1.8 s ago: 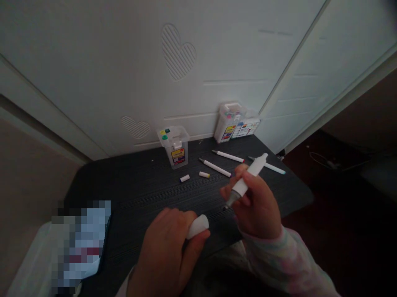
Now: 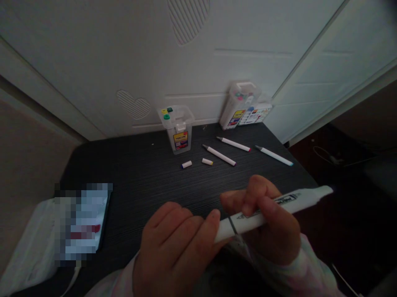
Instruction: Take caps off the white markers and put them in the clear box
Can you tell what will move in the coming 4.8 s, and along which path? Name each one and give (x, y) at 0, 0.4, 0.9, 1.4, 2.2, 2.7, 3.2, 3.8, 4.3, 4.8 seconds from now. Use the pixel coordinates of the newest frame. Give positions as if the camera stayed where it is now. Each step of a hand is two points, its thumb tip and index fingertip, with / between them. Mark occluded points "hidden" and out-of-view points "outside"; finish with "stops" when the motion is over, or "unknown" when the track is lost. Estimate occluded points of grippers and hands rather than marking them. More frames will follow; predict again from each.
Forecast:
white dual-tip marker: (276, 205) (261, 204) (217, 169) (194, 175) stops
white marker cap: (224, 229) (222, 222) hidden hidden hidden (179, 186) stops
white marker with dark end: (220, 156) (220, 156) (220, 156) (216, 153) (223, 148) (226, 148) (204, 168) (203, 170) (203, 173) (204, 174)
white cap with blue end: (187, 164) (187, 164) (187, 164) (187, 164) (186, 164) (182, 160) (168, 157) (175, 159) (183, 164) (187, 168)
left hand: (220, 232)/(219, 221) (221, 225)/(216, 217) (206, 192)/(204, 190) (187, 182)/(189, 178) (187, 167)/(185, 164) (184, 164)/(181, 160) (166, 156)/(169, 155) (172, 156)/(175, 158) (183, 163)/(183, 162) (189, 168)/(190, 167)
right hand: (260, 197)/(253, 216) (245, 191)/(243, 210) (208, 172)/(205, 180) (216, 155)/(216, 153) (222, 145)/(219, 145) (226, 143)/(221, 142) (207, 173)/(202, 166) (206, 173)/(199, 168) (205, 173)/(198, 170) (204, 175)/(200, 176)

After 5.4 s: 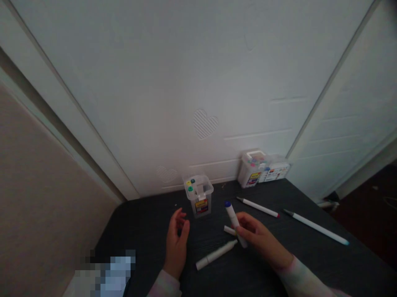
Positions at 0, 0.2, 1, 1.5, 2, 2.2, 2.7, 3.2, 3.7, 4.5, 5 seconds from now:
white dual-tip marker: (219, 253) (219, 253) (219, 253) (219, 253) (219, 253) (219, 253) (219, 253) (219, 253) (220, 250) (212, 229) (209, 232)
white marker with dark end: (238, 228) (228, 209) (201, 185) (197, 193) (195, 194) (195, 194) hidden hidden hidden hidden hidden
white cap with blue end: (230, 209) (231, 180) (204, 171) (194, 183) stops
white cap with yellow end: (230, 230) (230, 230) (230, 230) (230, 230) (230, 230) (230, 230) (227, 227) (234, 205) (260, 196) (251, 218) (242, 238)
white marker with red end: (259, 207) (259, 207) (259, 207) (259, 207) (259, 207) (259, 207) (259, 207) (259, 207) (259, 207) (251, 198) (231, 234)
left hand: (186, 219)/(182, 209) (200, 213)/(183, 196) (198, 214)/(191, 199) (199, 214)/(192, 200) (198, 213)/(190, 199) (199, 211)/(189, 198) (197, 211)/(185, 197) (198, 221)/(196, 215) (219, 254)/(219, 245) (209, 233)/(207, 222) (233, 258)/(234, 259)
right hand: (233, 227)/(231, 225) (227, 203)/(226, 188) (199, 180)/(203, 165) (193, 186)/(191, 179) (208, 179)/(204, 180) (253, 172)/(248, 170) (225, 229)/(223, 224) (238, 203)/(237, 198) (265, 199)/(263, 195) (253, 203)/(252, 202) (232, 244)/(226, 239)

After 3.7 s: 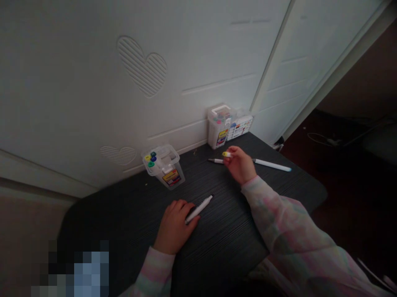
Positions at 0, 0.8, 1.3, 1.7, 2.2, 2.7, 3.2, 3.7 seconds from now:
white dual-tip marker: (197, 211) (187, 197) (184, 202) stops
white cap with yellow end: (227, 154) (220, 176) (213, 197) (216, 194) (214, 184) (210, 174) (212, 169) (218, 162)
white marker with red end: (221, 162) (220, 158) (200, 199) (193, 194) (196, 194) (198, 197) (198, 197) (199, 193)
left hand: (196, 216)/(196, 207) (184, 202)/(180, 193) (205, 218)/(208, 217) (198, 216)/(195, 214) (200, 216)/(198, 215) (200, 212)/(202, 217) (200, 212)/(201, 213) (190, 206)/(196, 207)
right hand: (231, 155)/(230, 151) (222, 162)/(221, 161) (202, 208)/(197, 204) (206, 178)/(193, 184) (207, 180)/(202, 170) (207, 178)/(204, 169) (212, 164)/(214, 162) (220, 157)/(219, 157)

